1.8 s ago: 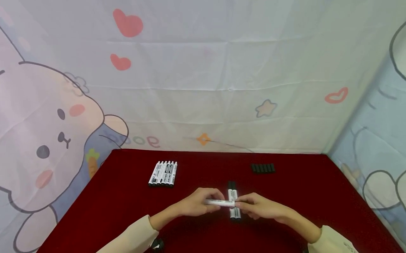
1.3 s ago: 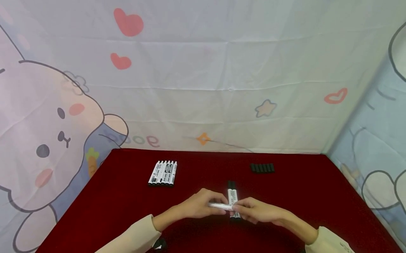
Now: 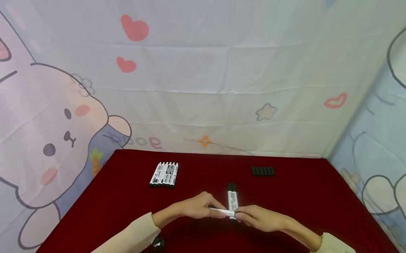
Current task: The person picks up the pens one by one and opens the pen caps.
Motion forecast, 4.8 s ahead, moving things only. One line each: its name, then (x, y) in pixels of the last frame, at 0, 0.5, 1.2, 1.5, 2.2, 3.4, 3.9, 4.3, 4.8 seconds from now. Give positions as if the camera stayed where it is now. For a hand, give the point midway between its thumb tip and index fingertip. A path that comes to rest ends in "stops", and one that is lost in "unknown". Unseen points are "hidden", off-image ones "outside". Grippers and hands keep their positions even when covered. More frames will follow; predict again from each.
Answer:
white marker pen: (221, 212) (198, 187) (192, 195) (188, 197) (174, 187) (153, 169) (152, 171) stops
black pen cap: (239, 214) (248, 211) (260, 206) (258, 211) stops
left hand: (224, 210) (200, 187) (196, 191) (193, 192) (178, 183) (157, 163) (156, 165) stops

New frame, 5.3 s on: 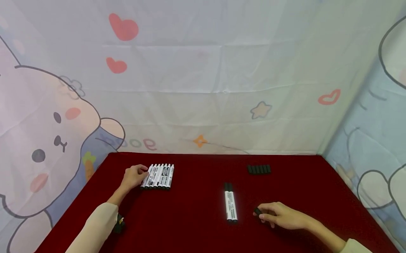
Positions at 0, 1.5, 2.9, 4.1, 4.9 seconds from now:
white marker pen: (228, 206) (228, 206) (228, 206) (229, 205) (217, 204)
black pen cap: (258, 211) (278, 181) (272, 167) stops
left hand: (150, 169) (183, 178) (223, 193) (227, 196) (214, 201)
right hand: (253, 210) (271, 182) (268, 164) (270, 163) (259, 166)

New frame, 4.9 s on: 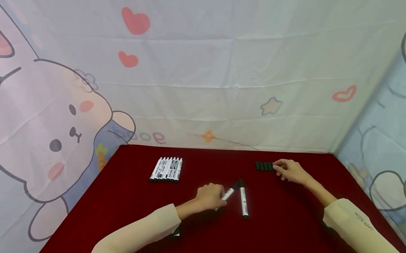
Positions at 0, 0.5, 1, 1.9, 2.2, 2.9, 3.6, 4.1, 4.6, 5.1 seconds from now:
white marker pen: (224, 199) (214, 197) (213, 189) (219, 190) (219, 192) (221, 192) (224, 195) (222, 197) (188, 183) (190, 187)
black pen cap: (236, 186) (230, 184) (233, 182) (240, 192) (239, 194) (239, 193) hidden hidden (278, 186) (276, 188)
left hand: (221, 196) (214, 193) (213, 186) (218, 188) (222, 190) (224, 190) (224, 192) (221, 194) (189, 180) (191, 184)
right hand: (267, 164) (259, 172) (248, 177) (235, 191) (234, 192) (233, 193) (235, 195) (233, 196) (269, 185) (267, 185)

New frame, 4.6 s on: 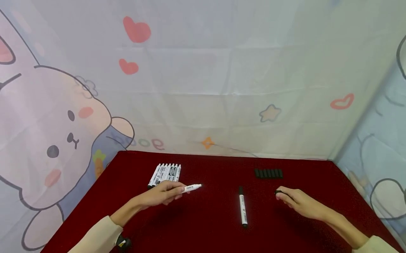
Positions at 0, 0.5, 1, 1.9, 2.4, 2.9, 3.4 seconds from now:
white marker pen: (187, 189) (188, 193) (186, 192) (177, 189) (167, 181) (160, 175) (153, 171)
black pen cap: (278, 193) (276, 195) (274, 197) (270, 200) (268, 203) (268, 206) (267, 206)
left hand: (187, 187) (190, 191) (188, 189) (181, 184) (171, 177) (164, 170) (158, 165)
right hand: (269, 191) (267, 192) (267, 195) (264, 197) (262, 199) (262, 203) (262, 203)

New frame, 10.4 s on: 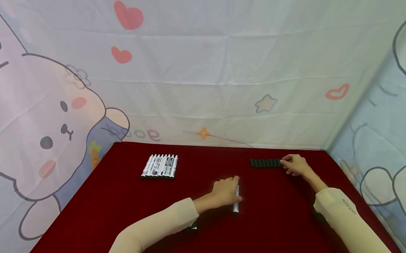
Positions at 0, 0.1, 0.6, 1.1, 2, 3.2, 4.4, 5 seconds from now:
white marker pen: (237, 199) (235, 200) (225, 198) (213, 190) (206, 186) (212, 190) (187, 176) (192, 182)
black pen cap: (236, 182) (236, 182) (237, 184) (229, 186) (225, 188) (231, 193) (272, 180) (267, 187)
left hand: (236, 185) (235, 186) (228, 187) (218, 185) (209, 184) (217, 188) (192, 174) (193, 180)
right hand: (275, 159) (275, 158) (268, 161) (261, 167) (241, 179) (223, 193) (256, 177) (256, 185)

